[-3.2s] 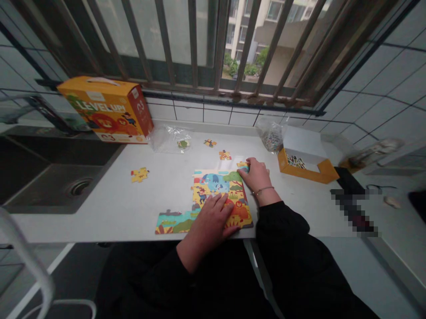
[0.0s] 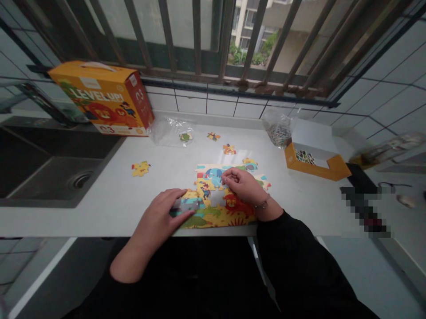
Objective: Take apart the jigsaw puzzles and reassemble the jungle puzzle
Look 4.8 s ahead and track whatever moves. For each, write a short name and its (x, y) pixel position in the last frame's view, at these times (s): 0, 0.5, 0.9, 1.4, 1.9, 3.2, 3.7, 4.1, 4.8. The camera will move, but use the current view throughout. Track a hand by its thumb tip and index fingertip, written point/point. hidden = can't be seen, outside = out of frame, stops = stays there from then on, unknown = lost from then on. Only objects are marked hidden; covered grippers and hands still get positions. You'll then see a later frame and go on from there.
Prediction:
yellow, teal and grey puzzle piece: (190, 198) (188, 198) (184, 189) (186, 188) (186, 198) (170, 197) stops
left hand: (192, 210)/(188, 193) (191, 209)/(186, 193) (186, 197)/(183, 185) (187, 197)/(184, 185) (189, 210)/(187, 197) (166, 200)/(172, 193) (164, 196)/(167, 193) (168, 195)/(170, 195) (166, 193)/(170, 193)
right hand: (221, 180)/(222, 181) (230, 170)/(231, 173) (229, 170)/(230, 174) (228, 172)/(230, 175) stops

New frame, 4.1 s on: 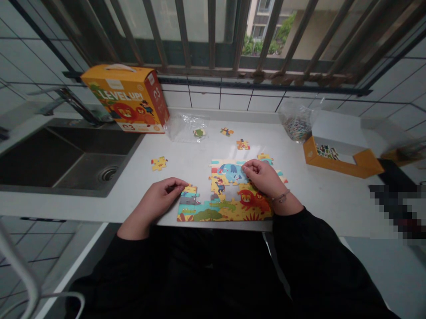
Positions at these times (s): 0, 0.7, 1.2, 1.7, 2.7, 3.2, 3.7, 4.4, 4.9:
yellow and teal puzzle piece: (265, 159) (265, 159) (265, 159) (265, 159) (272, 157) (250, 156) (210, 183) stops
left hand: (185, 188)/(187, 188) (183, 186)/(186, 186) (191, 199)/(192, 198) (197, 220)/(195, 201) (203, 214)/(201, 198) (205, 214)/(203, 198) (205, 213)/(204, 198) (205, 213)/(206, 197) (209, 208)/(207, 200)
right hand: (242, 168)/(244, 171) (242, 169)/(244, 172) (243, 169)/(244, 172) (297, 147)/(287, 155) (267, 164)/(274, 153) (248, 160)/(251, 154) (211, 186)/(209, 177) (208, 190)/(209, 181) (284, 156)/(278, 157)

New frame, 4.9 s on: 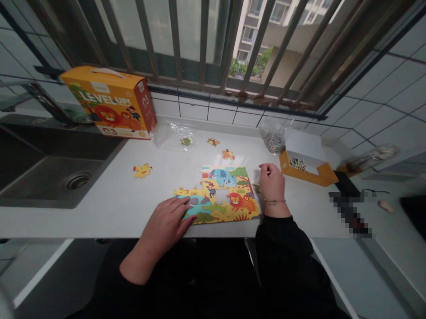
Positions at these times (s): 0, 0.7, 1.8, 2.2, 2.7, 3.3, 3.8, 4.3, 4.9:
cream puzzle piece with green leaves and blue cloud: (258, 188) (262, 185) (198, 166) stops
left hand: (194, 217)/(192, 209) (205, 222)/(203, 202) (206, 197)/(198, 199) (197, 188)/(200, 176) (195, 188)/(199, 176) (196, 188)/(199, 177) (196, 189)/(198, 176) (196, 189)/(199, 177) (199, 224)/(205, 191)
right hand: (264, 167)/(259, 168) (255, 186)/(263, 182) (201, 163)/(202, 163) (203, 167)/(203, 167) (203, 176)/(200, 169) stops

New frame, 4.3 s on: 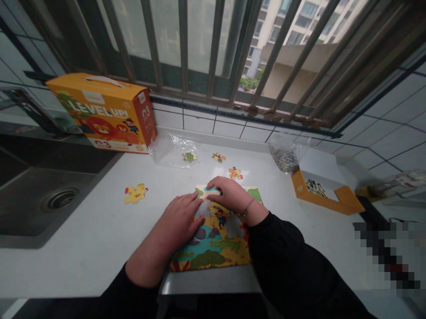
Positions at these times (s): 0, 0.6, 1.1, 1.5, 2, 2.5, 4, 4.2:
partly assembled jungle puzzle: (217, 227) (217, 227) (217, 225) (218, 224) (220, 211) stops
cream puzzle piece with green leaves and blue cloud: (207, 191) (206, 192) (208, 182) stops
orange and yellow puzzle piece: (236, 173) (236, 173) (235, 173) (238, 172) (222, 185) (211, 194) stops
left hand: (200, 218)/(203, 201) (202, 268)/(211, 221) (186, 268)/(203, 231) (187, 265)/(203, 229) (196, 242)/(206, 216) (202, 239)/(207, 220) stops
right hand: (208, 197)/(206, 190) (207, 198)/(205, 192) (237, 179)/(236, 171) (239, 177)/(238, 165) (225, 185)/(222, 174) (214, 189)/(209, 186) (209, 200)/(209, 194) (209, 200)/(208, 195)

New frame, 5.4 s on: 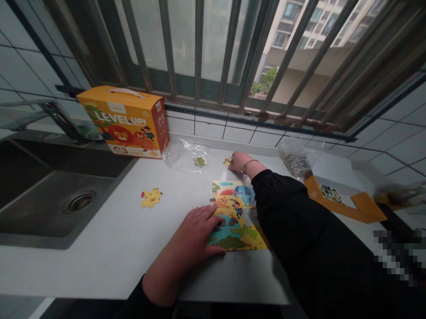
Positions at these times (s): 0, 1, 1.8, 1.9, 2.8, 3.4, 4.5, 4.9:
yellow puzzle piece with brown tree trunk: (228, 162) (208, 195) stops
green treetop puzzle piece: (200, 161) (200, 161) (200, 161) (200, 161) (206, 174) (207, 183) stops
yellow puzzle piece with red tab: (151, 198) (151, 198) (151, 198) (151, 198) (160, 201) (164, 201) (165, 202) (178, 201)
left hand: (220, 255)/(222, 222) (199, 224)/(201, 209) (202, 227)/(204, 212) (203, 228)/(205, 212) (162, 205)/(159, 190) (166, 206)/(167, 193) (169, 207)/(170, 195) (179, 204)/(175, 195)
right hand: (230, 169)/(232, 162) (209, 194)/(206, 188) (208, 174)/(207, 177) (205, 165)/(206, 165) (207, 171)/(205, 170) (205, 184)/(200, 177) (206, 186)/(202, 180) (198, 188)/(196, 183)

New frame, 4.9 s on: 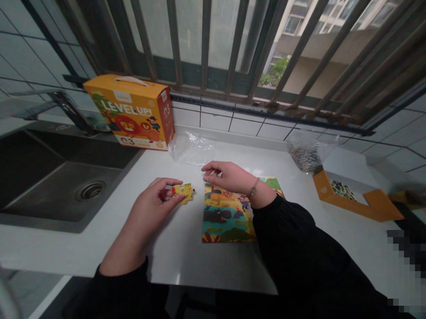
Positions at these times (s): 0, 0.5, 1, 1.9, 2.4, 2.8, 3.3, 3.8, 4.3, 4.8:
yellow puzzle piece with red tab: (183, 191) (221, 200) (254, 208) (255, 206) (255, 205) (268, 192) (259, 195) (255, 210) stops
left hand: (184, 194)/(180, 185) (244, 232)/(248, 212) (244, 233)/(246, 220) (245, 226)/(243, 219) (242, 215)/(245, 203) (245, 220)/(244, 216) (246, 220)/(244, 216) (245, 219)/(245, 216) (245, 219)/(245, 214) (247, 221)/(250, 210)
right hand: (204, 179)/(201, 174) (258, 190)/(254, 185) (256, 205)/(257, 200) (253, 199)/(249, 196) (262, 208)/(249, 200) (267, 196)/(259, 192) (259, 199)/(256, 186) (250, 201)/(247, 200) (247, 201)/(245, 199) (265, 215)/(260, 201)

